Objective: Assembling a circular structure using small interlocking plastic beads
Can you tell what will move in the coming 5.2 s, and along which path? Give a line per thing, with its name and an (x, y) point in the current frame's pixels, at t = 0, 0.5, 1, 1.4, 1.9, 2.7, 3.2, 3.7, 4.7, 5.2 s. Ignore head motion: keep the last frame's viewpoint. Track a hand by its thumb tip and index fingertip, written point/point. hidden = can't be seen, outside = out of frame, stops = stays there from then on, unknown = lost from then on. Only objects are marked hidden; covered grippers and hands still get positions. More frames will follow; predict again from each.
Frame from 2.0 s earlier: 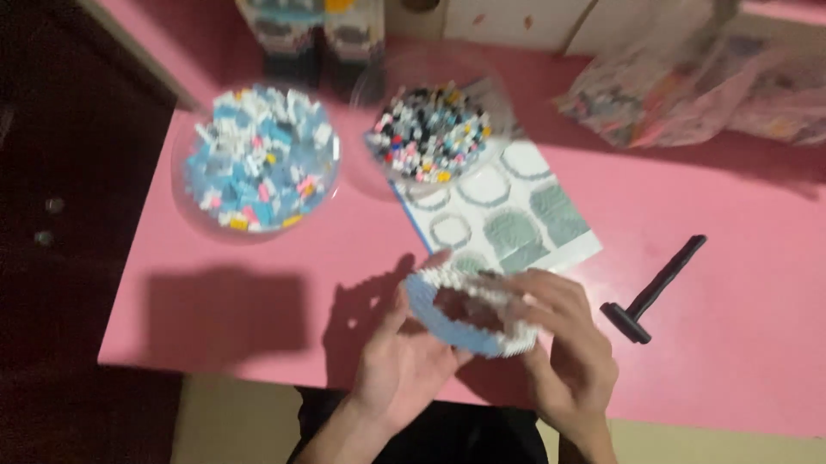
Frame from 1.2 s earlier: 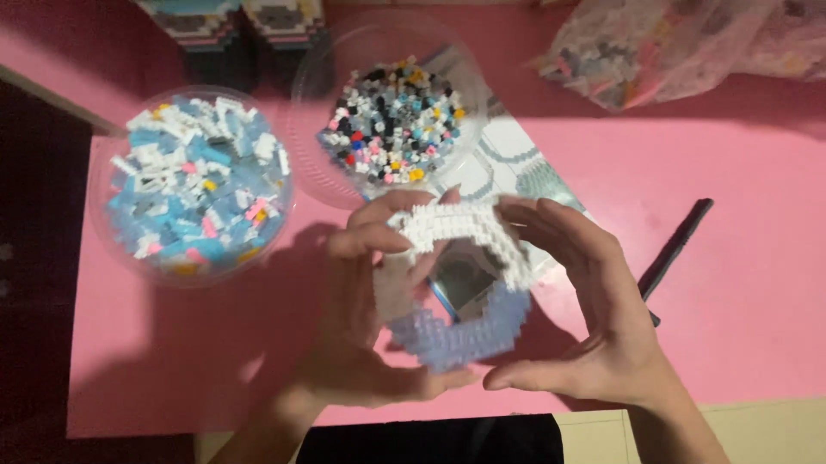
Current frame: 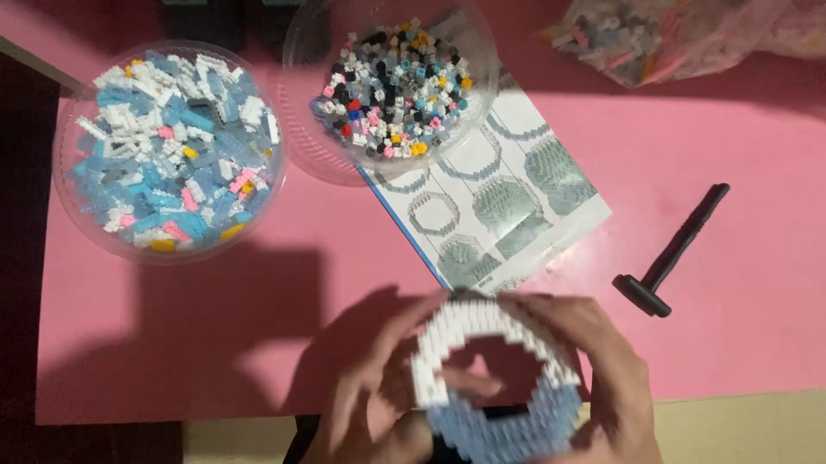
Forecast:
blue and white bead ring: (496, 378) (427, 366) (392, 367) (393, 366) (403, 358) (401, 360) (400, 361) (428, 373) stops
left hand: (421, 424)/(443, 297) (388, 405)/(396, 330) (334, 392)/(364, 360) (356, 396)/(371, 371) (383, 391)/(401, 367) (359, 364)/(379, 358) (360, 362)/(378, 357) (445, 425)/(419, 356) (445, 387)/(437, 377) (444, 387)/(436, 370)
right hand: (532, 463)/(534, 306) (481, 414)/(428, 325) (436, 375)/(428, 342) (436, 372)/(428, 342) (446, 368)/(438, 330) (446, 367)/(449, 336) (439, 365)/(452, 329) (461, 397)/(462, 362) (454, 398)/(458, 373) (448, 399)/(455, 369)

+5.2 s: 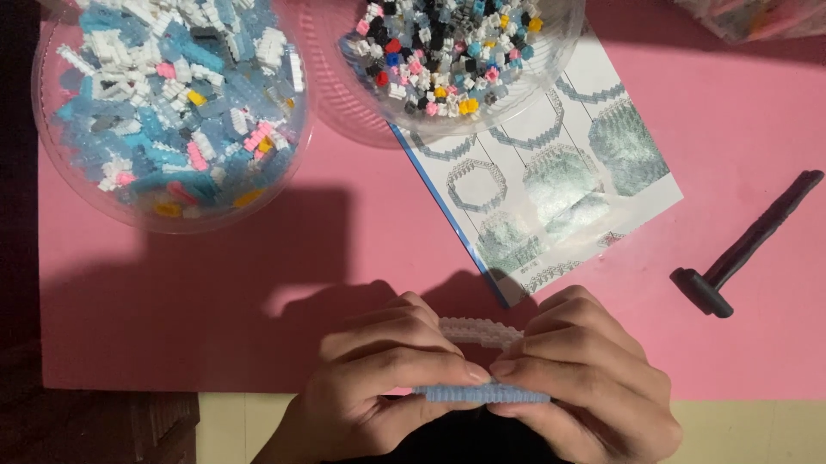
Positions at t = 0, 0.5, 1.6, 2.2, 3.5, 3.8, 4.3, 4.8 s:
blue and white bead ring: (479, 370) (477, 359) (500, 363) (494, 380) (529, 363) (529, 364) (522, 348) (517, 355)
left hand: (493, 391)/(485, 372) (483, 381)/(472, 361) (481, 382)/(476, 365) (479, 381)/(497, 388) (557, 403)/(534, 362) (548, 375)/(538, 365) (531, 365)/(514, 348) (533, 366)/(525, 354)
right hand: (493, 402)/(500, 367) (500, 392)/(515, 353) (535, 389)/(553, 335) (507, 428)/(514, 384) (559, 391)/(555, 352) (559, 384)/(559, 359) (567, 371)/(561, 346) (546, 382)/(539, 345)

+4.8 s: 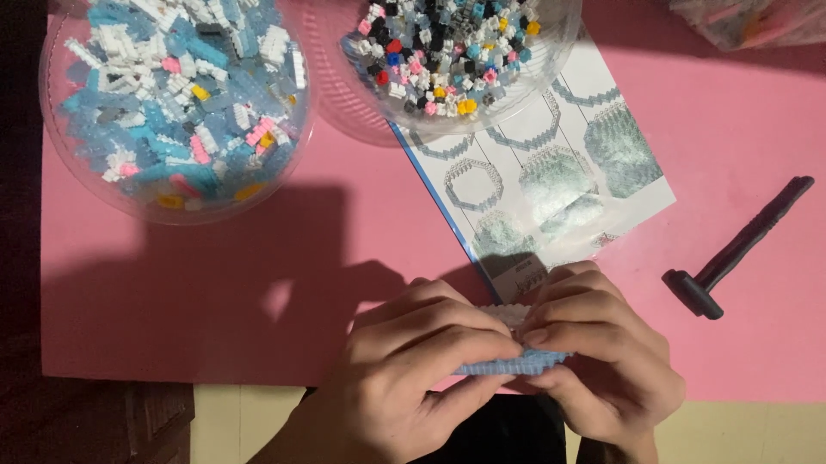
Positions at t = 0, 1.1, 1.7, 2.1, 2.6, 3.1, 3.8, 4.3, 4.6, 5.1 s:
blue and white bead ring: (510, 348) (524, 340) (522, 349) (518, 346) (501, 338) (501, 340) (496, 350) (487, 347) (494, 338) (497, 330)
left hand: (525, 358)/(518, 345) (539, 352)/(535, 343) (516, 362)/(523, 348) (524, 366)/(522, 342) (522, 364)/(506, 317) (502, 351)/(493, 344) (503, 360)/(497, 358) (509, 371)/(502, 346) (494, 340)/(502, 339) (504, 328)/(506, 325)
right hand: (538, 375)/(532, 339) (557, 364)/(549, 338) (550, 387)/(556, 356) (552, 381)/(551, 352) (560, 367)/(553, 340) (551, 366)/(553, 341) (541, 378)/(540, 349) (525, 372)/(515, 340) (528, 361)/(515, 336) (525, 352)/(520, 329)

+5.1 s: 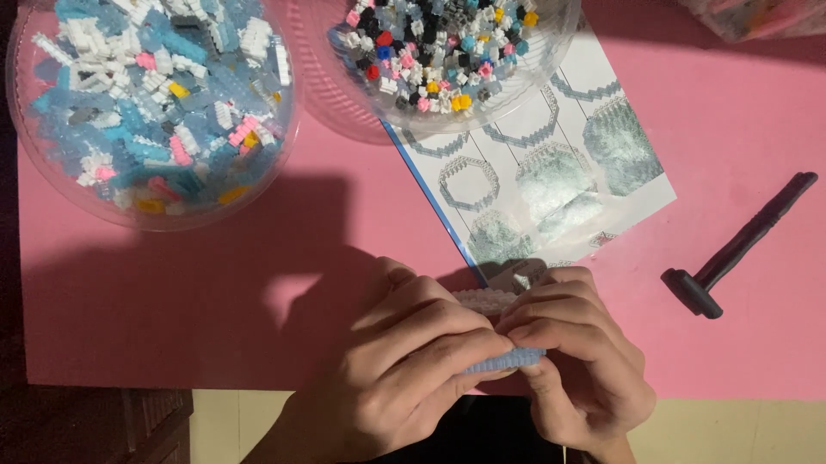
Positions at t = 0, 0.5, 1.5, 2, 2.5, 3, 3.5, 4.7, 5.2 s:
blue and white bead ring: (493, 338) (493, 339) (493, 334) (502, 332) (510, 337) (516, 362) (516, 357) (495, 351) (488, 351)
left hand: (500, 338)/(502, 334) (482, 343)/(501, 336) (483, 341)/(501, 333) (501, 345)/(492, 303) (478, 350)/(481, 335) (490, 364)/(495, 331) (490, 360)/(497, 338) (497, 365)/(488, 345) (490, 365)/(485, 358)
right hand: (523, 359)/(517, 334) (519, 363)/(515, 333) (529, 355)/(520, 330) (566, 358)/(551, 331) (579, 357)/(567, 334) (497, 388)/(500, 356) (499, 389)/(495, 357) (501, 382)/(511, 359) (506, 399)/(507, 374)

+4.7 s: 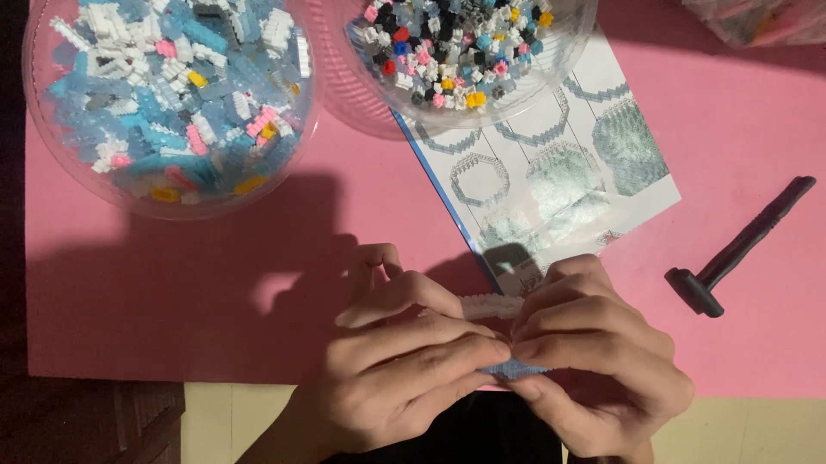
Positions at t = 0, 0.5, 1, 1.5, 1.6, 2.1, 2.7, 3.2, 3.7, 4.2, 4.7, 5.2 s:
blue and white bead ring: (506, 345) (499, 346) (500, 343) (502, 343) (501, 343) (500, 330) (501, 334) (507, 334) (508, 334) (507, 332) (492, 316) (490, 326)
left hand: (511, 359)/(501, 339) (503, 359)/(498, 352) (487, 332)/(501, 356) (441, 320)/(484, 369) (444, 325)/(477, 373) (494, 340)/(498, 327) (479, 340)/(494, 338) (480, 339)/(498, 321) (517, 371)/(505, 327) (507, 373)/(497, 325) (459, 330)/(455, 307) (495, 352)/(482, 326)
right hand: (511, 377)/(520, 355) (516, 394)/(517, 369) (518, 384)/(524, 358) (518, 382)/(525, 359) (518, 384)/(524, 360) (504, 369)/(514, 327) (502, 375)/(513, 334) (493, 362)/(517, 319) (494, 369)/(518, 331) (496, 366)/(515, 327) (511, 341)/(521, 315) (503, 353)/(509, 325)

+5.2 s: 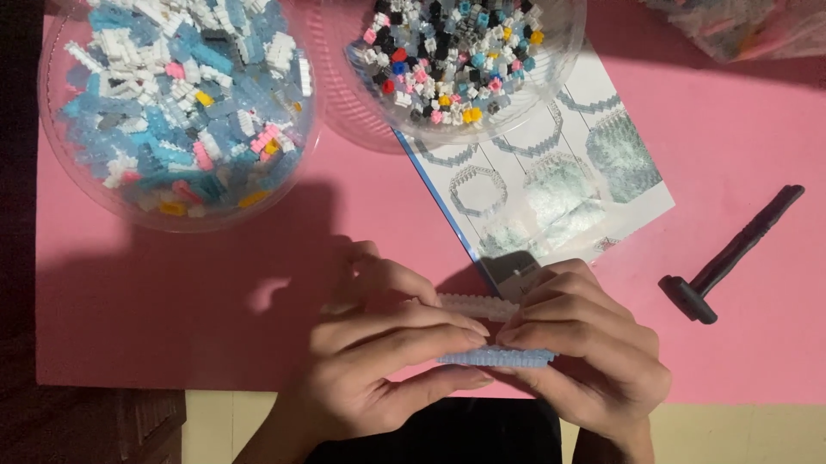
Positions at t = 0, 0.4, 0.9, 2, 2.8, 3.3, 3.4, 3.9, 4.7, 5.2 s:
left hand: (493, 360)/(480, 334) (492, 367)/(491, 346) (496, 351)/(492, 345) (490, 352)/(489, 344) (494, 345)/(485, 339) (504, 354)/(495, 336) (504, 355)/(490, 335) (498, 342)/(491, 325) (497, 338)/(488, 324) (489, 338)/(486, 333)
right hand: (502, 362)/(507, 334) (499, 369)/(505, 341) (507, 371)/(508, 342) (500, 365)/(530, 340) (506, 372)/(529, 338) (518, 368)/(528, 336) (520, 364)/(530, 333) (529, 353)/(526, 320) (528, 343)/(541, 320) (527, 351)/(537, 327)

